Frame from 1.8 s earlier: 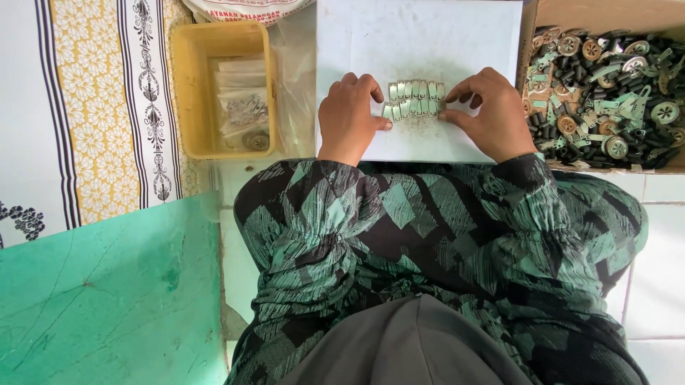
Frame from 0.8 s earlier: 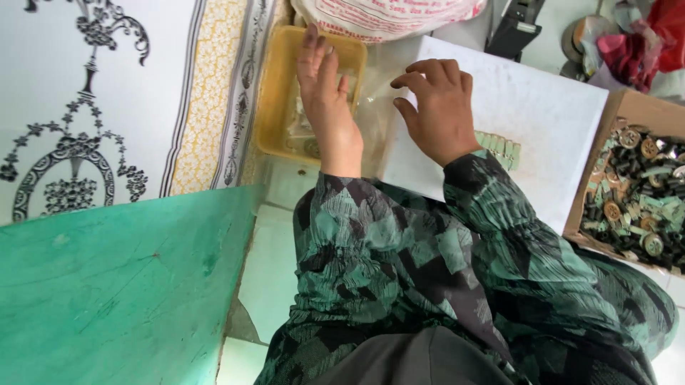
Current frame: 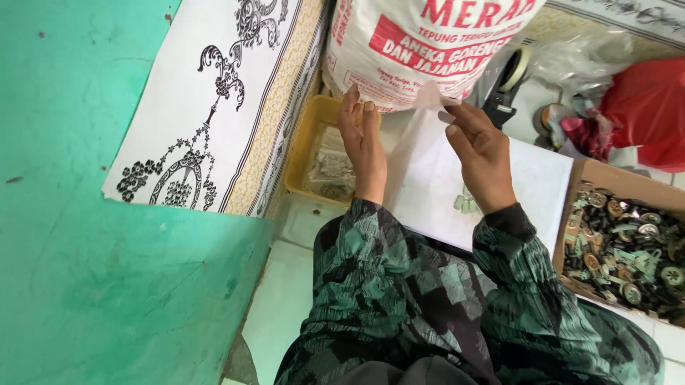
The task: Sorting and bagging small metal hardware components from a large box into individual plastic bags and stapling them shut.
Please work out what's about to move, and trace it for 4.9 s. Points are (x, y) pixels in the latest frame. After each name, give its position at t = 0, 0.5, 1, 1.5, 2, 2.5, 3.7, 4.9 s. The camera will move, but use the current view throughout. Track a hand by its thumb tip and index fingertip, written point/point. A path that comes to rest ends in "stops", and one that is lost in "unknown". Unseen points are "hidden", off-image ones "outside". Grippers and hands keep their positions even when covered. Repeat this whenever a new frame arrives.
clear plastic bag: (412, 144) (507, 235) (504, 267) (544, 316) (507, 318) (508, 302) (531, 288) (449, 195)
left hand: (370, 103)/(353, 84) (512, 219)/(508, 202) (439, 240)/(441, 220) (449, 320)/(453, 310) (483, 322)/(469, 319) (514, 310)/(504, 305) (480, 271)/(483, 241) (484, 249)/(478, 216)
right hand: (451, 127)/(447, 102) (547, 257)/(570, 210) (539, 339)/(533, 329) (672, 360)/(651, 353) (591, 338)/(614, 335) (556, 319)/(562, 321) (646, 336)/(652, 338) (506, 265)/(501, 221)

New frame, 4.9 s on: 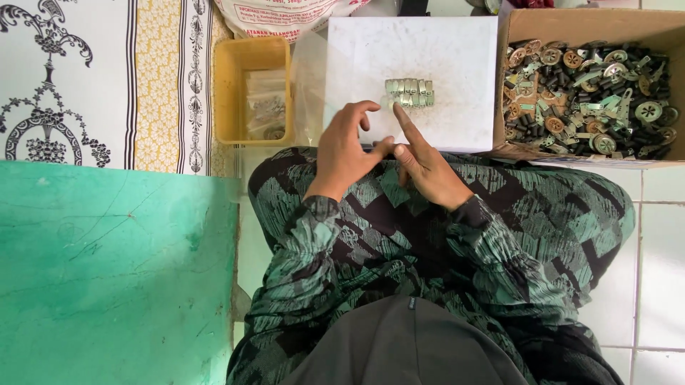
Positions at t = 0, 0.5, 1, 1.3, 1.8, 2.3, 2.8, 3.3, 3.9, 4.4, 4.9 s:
clear plastic bag: (348, 96) (346, 106) (348, 104) (355, 101) (359, 98) (355, 100) (359, 107) (356, 109) (361, 100) (362, 98) (373, 96)
first bunch of metal clips: (427, 93) (427, 93) (427, 93) (427, 94) (429, 92) (442, 84) (389, 97) (381, 106) hidden hidden hidden
second bunch of metal clips: hidden hidden (414, 85) (414, 85) (414, 85) (414, 85) (414, 85) (414, 85) (406, 85) (415, 92) (428, 92)
left hand: (396, 140)/(376, 107) (373, 119)/(376, 115) (373, 110)/(373, 105) (380, 111)/(379, 104) (383, 110)/(383, 105) (382, 109)/(383, 103) (375, 104)/(378, 98) (368, 99)/(370, 94) (356, 93)/(360, 86) (357, 93)/(360, 86) (362, 93)/(365, 85)
right hand: (395, 143)/(394, 103) (396, 132)/(389, 110) (414, 111)/(428, 76) (429, 102)/(430, 86) (436, 95)/(435, 88) (445, 90)/(443, 84) (394, 105)/(395, 102) (390, 109)/(380, 98) (403, 84)/(395, 74) (416, 100)/(408, 85) (431, 91)/(425, 78)

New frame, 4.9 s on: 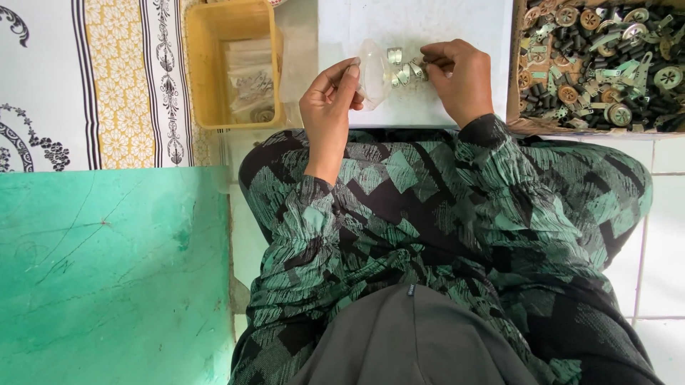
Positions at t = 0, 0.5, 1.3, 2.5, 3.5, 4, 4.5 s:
clear plastic bag: (367, 75) (370, 74) (337, 53) (344, 69) (346, 64) outside (370, 32)
second bunch of metal clips: (425, 64) (446, 56) hidden hidden hidden hidden hidden
left hand: (354, 73)/(357, 62) (360, 71)/(363, 61) (314, 58)/(321, 44) (351, 65)/(353, 53) (335, 57)/(340, 46) outside (348, 12)/outside
right hand: (430, 65)/(423, 49) (455, 46)/(459, 22) (424, 50)/(418, 33) (421, 77)/(420, 62) (375, 55)/(365, 44) (404, 95)/(419, 58) (423, 82)/(419, 74)

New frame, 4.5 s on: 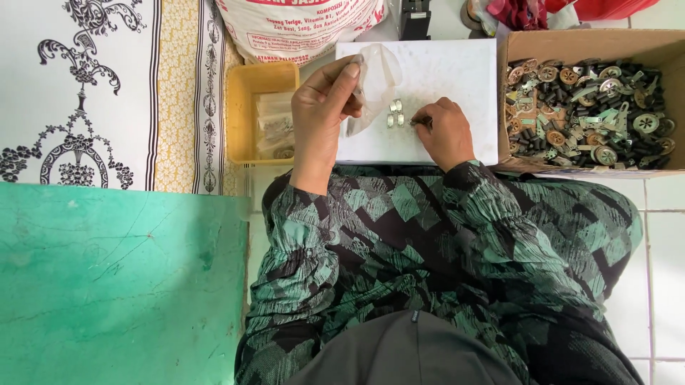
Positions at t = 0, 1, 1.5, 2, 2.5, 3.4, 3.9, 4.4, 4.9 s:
clear plastic bag: (371, 86) (367, 102) (344, 73) (356, 79) (381, 87) (396, 88) stops
fourth bunch of metal clips: (418, 122) (377, 76) hidden hidden hidden hidden hidden hidden hidden
fifth bunch of metal clips: (395, 113) (395, 113) (395, 113) (402, 115) (425, 124) (439, 107) (440, 104) (430, 111) (444, 79)
left hand: (355, 72)/(359, 60) (368, 69)/(373, 58) (318, 55)/(325, 45) (330, 60)/(336, 47) (356, 70)/(363, 59) (369, 73)/(376, 62) (375, 74)/(382, 62) stops
right hand: (421, 125)/(417, 119) (387, 71)/(386, 64) (414, 66)/(409, 57) (397, 126)/(391, 118) (431, 129)/(417, 121) (446, 100)/(441, 98) (464, 90)/(447, 94) (439, 109)/(432, 105) (456, 70)/(453, 57)

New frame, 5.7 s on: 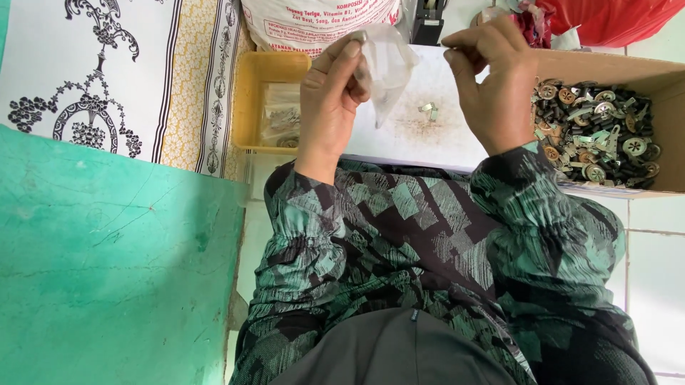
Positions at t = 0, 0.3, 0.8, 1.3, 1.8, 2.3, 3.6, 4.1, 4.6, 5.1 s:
clear plastic bag: (387, 71) (388, 83) (409, 87) (422, 90) (406, 96) (416, 80) (436, 129) (439, 124) (476, 70) (461, 92)
small metal clip: (430, 111) (422, 112) (435, 121) (478, 68) hidden hidden hidden hidden hidden hidden
left hand: (353, 53)/(362, 39) (363, 60)/(371, 49) (390, 67)/(395, 58) (403, 69)/(409, 62) (398, 68)/(403, 59) (363, 105)/(367, 104) (384, 123)/(373, 105) (379, 133)/(380, 113) (419, 126)/(394, 77) (433, 137)/(442, 122)
right hand: (452, 48)/(447, 43) (454, 129)/(416, 106) (438, 125)/(434, 114) (473, 68)/(487, 57) (405, 90)/(419, 74) (440, 50)/(446, 49) (504, 136)/(505, 134) (500, 124)/(502, 121) (501, 46)/(491, 41) (517, 11)/(507, 5)

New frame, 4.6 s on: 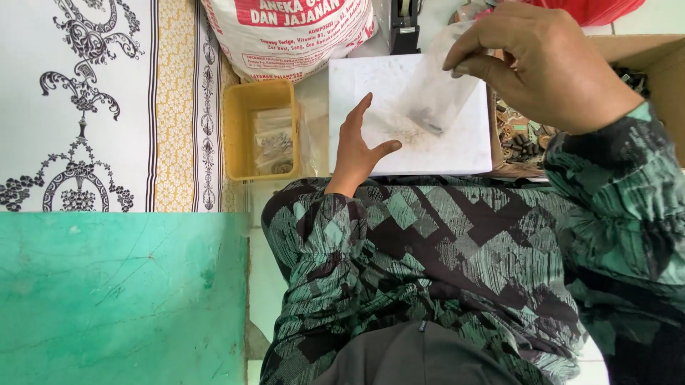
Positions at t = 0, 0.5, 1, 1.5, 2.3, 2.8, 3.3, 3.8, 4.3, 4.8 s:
clear plastic bag: (442, 86) (435, 105) (388, 129) (409, 122) (412, 120) (415, 118) (415, 109) stops
left hand: (401, 141)/(371, 95) (416, 150)/(423, 134) (383, 126)/(373, 101) (361, 124)/(348, 110) (363, 107)/(356, 99) (384, 115)/(378, 83) (410, 161)/(412, 138) (434, 204)/(439, 146) (405, 125)/(421, 104) (401, 126)/(415, 105)
right hand: (462, 61)/(452, 57) (473, 25)/(462, 21) (406, 145)/(408, 135) (467, 128)/(467, 116) (441, 132)/(453, 114) (436, 145)/(448, 124) (416, 141)/(405, 109) (406, 105)/(404, 72) (428, 61)/(445, 44) (429, 56)/(443, 27)

